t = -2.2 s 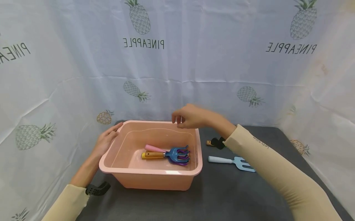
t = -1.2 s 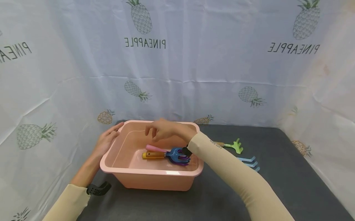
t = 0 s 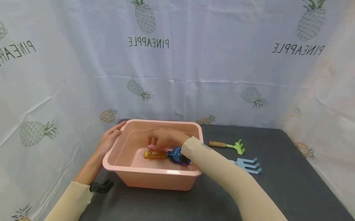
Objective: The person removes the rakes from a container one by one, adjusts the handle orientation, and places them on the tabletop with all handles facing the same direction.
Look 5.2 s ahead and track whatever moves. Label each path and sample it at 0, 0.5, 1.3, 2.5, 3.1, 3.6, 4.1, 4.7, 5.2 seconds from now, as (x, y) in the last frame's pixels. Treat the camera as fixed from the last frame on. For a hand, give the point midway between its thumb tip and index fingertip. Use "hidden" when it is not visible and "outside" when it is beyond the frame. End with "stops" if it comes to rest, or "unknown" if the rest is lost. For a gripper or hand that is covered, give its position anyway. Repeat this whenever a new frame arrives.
blue rake with wooden handle: (171, 154) (171, 154) (171, 154) (171, 154) (171, 154) (170, 152) (169, 149) (168, 147) (168, 143)
right hand: (147, 150) (148, 153) (152, 156) (152, 155) (153, 153) (150, 151) (148, 150) (145, 148) (146, 142)

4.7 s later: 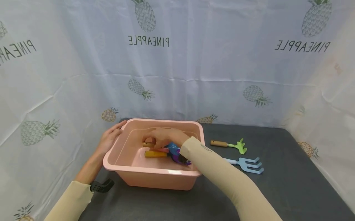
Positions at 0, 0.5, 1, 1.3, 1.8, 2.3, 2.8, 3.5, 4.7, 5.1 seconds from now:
blue rake with wooden handle: (169, 147) (169, 143) (171, 139) (173, 136) (178, 129) (201, 128) (230, 135) (255, 159) (250, 188) (250, 188)
right hand: (146, 148) (147, 142) (149, 138) (149, 134) (151, 128) (171, 124) (197, 128) (225, 147) (224, 181) (223, 181)

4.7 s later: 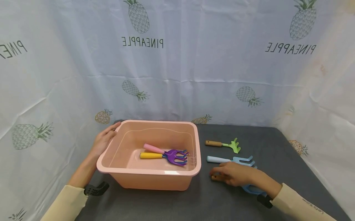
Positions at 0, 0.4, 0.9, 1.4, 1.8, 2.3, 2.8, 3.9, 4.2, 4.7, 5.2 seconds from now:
right hand: (218, 180) (218, 180) (218, 181) (217, 181) (219, 181) (217, 175) (212, 148) (160, 128) (153, 128) (146, 134) (145, 141)

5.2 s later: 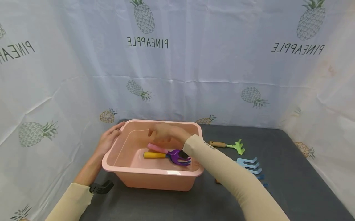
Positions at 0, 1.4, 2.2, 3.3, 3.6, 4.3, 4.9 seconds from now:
right hand: (149, 141) (144, 147) (147, 148) (146, 152) stops

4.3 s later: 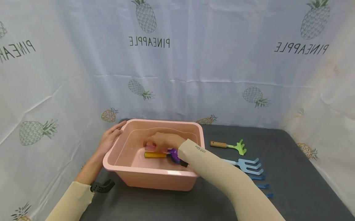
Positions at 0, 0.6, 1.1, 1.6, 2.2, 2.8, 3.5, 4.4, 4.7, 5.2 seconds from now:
purple rake with pink handle: (169, 151) (169, 151) (169, 150) (168, 148) (166, 146) (166, 136) (183, 126) (237, 129) (250, 132) (267, 138)

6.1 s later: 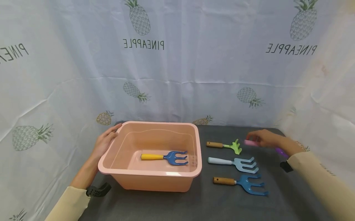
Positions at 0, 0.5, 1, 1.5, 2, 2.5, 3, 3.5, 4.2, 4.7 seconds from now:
purple rake with pink handle: (273, 148) (272, 154) (271, 156) (271, 156) (270, 156) stops
right hand: (254, 144) (253, 151) (253, 153) (251, 154) (251, 155) (252, 146) (232, 131) (205, 126) (163, 128) (151, 130)

